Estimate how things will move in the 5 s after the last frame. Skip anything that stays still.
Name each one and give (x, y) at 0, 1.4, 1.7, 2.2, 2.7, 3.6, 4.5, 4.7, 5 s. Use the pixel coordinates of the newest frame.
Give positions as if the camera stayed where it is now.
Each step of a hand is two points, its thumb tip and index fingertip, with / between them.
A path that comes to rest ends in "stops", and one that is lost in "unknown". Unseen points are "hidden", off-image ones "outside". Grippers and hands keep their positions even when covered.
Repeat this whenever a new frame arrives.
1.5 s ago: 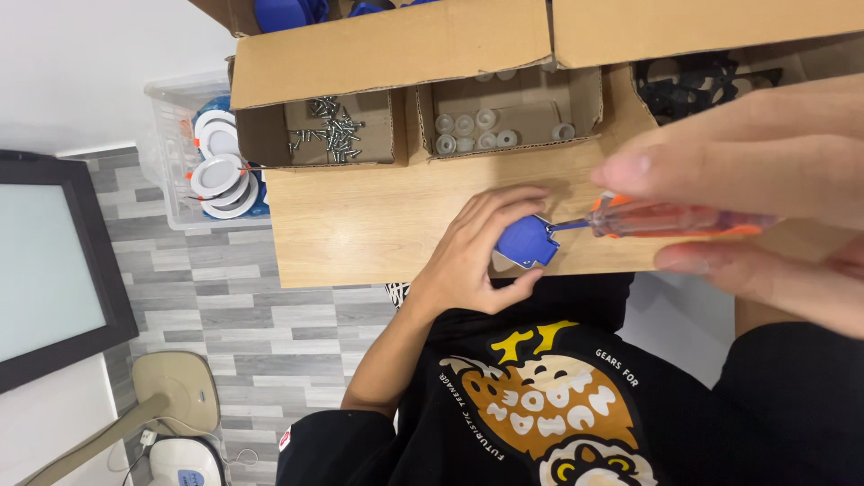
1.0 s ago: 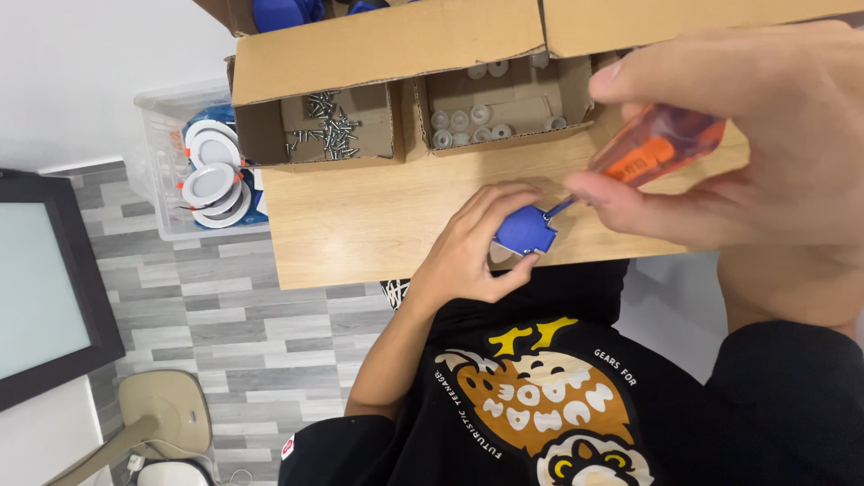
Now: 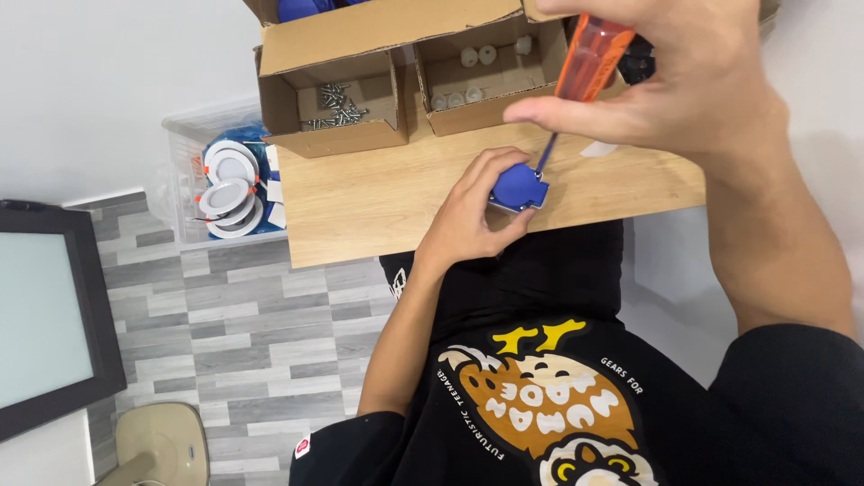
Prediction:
orange-handled screwdriver: (575, 84) (581, 108) (578, 111) (586, 100) (594, 108) (588, 116) (589, 101) (583, 102) (583, 91)
right hand: (505, 109)/(558, 13) (593, 128)/(537, 55) (564, 136)/(577, 101) (522, 99)/(572, 28) (604, 121)/(573, 32) (594, 131)/(569, 59) (607, 113)/(546, 68) (591, 115)/(551, 49) (533, 132)/(555, 20)

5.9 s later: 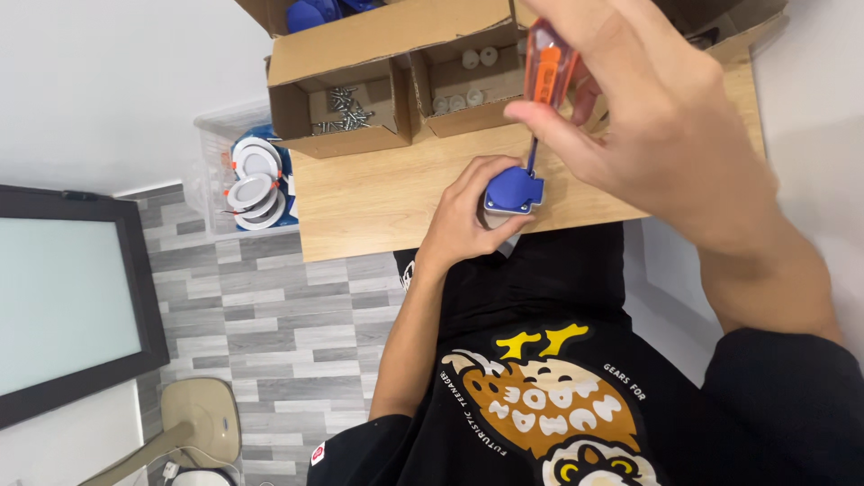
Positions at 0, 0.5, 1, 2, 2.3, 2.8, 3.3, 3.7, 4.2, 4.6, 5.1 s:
blue and white industrial socket: (512, 193) (512, 193) (511, 191) (508, 172) (511, 173) (519, 188) (527, 179) stops
orange-handled screwdriver: (543, 97) (616, 91) (633, 117) (537, 157) (510, 145) stops
left hand: (534, 218)/(520, 163) (536, 221)/(519, 165) (540, 219)/(510, 160) (514, 205)/(492, 160) (515, 196)/(498, 165) (527, 210)/(511, 170) (524, 223)/(501, 141) (520, 201)/(506, 153) (531, 214)/(504, 134) (526, 206)/(510, 155) (525, 212)/(509, 131)
right hand: (509, 100)/(537, 5) (601, 95)/outside (684, 118)/(760, 77) (559, 176)/(564, 154) (542, 192)/(546, 153) (526, 224)/(542, 147) (526, 215)/(553, 158) (554, 217)/(549, 144) (537, 211)/(544, 169) (546, 211)/(554, 146) (540, 205)/(555, 161)

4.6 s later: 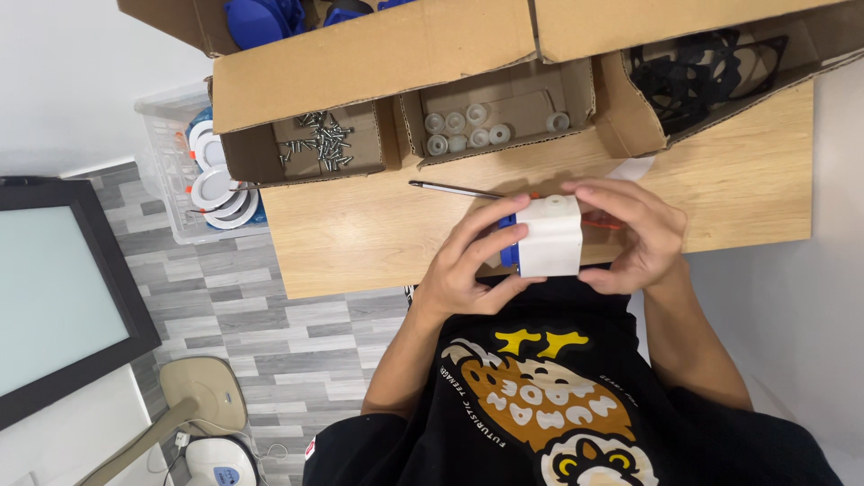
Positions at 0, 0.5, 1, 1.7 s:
left hand: (544, 275)/(529, 225) (544, 287)/(524, 179) (539, 280)/(529, 217) (539, 290)/(514, 194)
right hand: (566, 274)/(577, 193) (558, 260)/(580, 221) (567, 291)/(572, 197) (557, 255)/(561, 250)

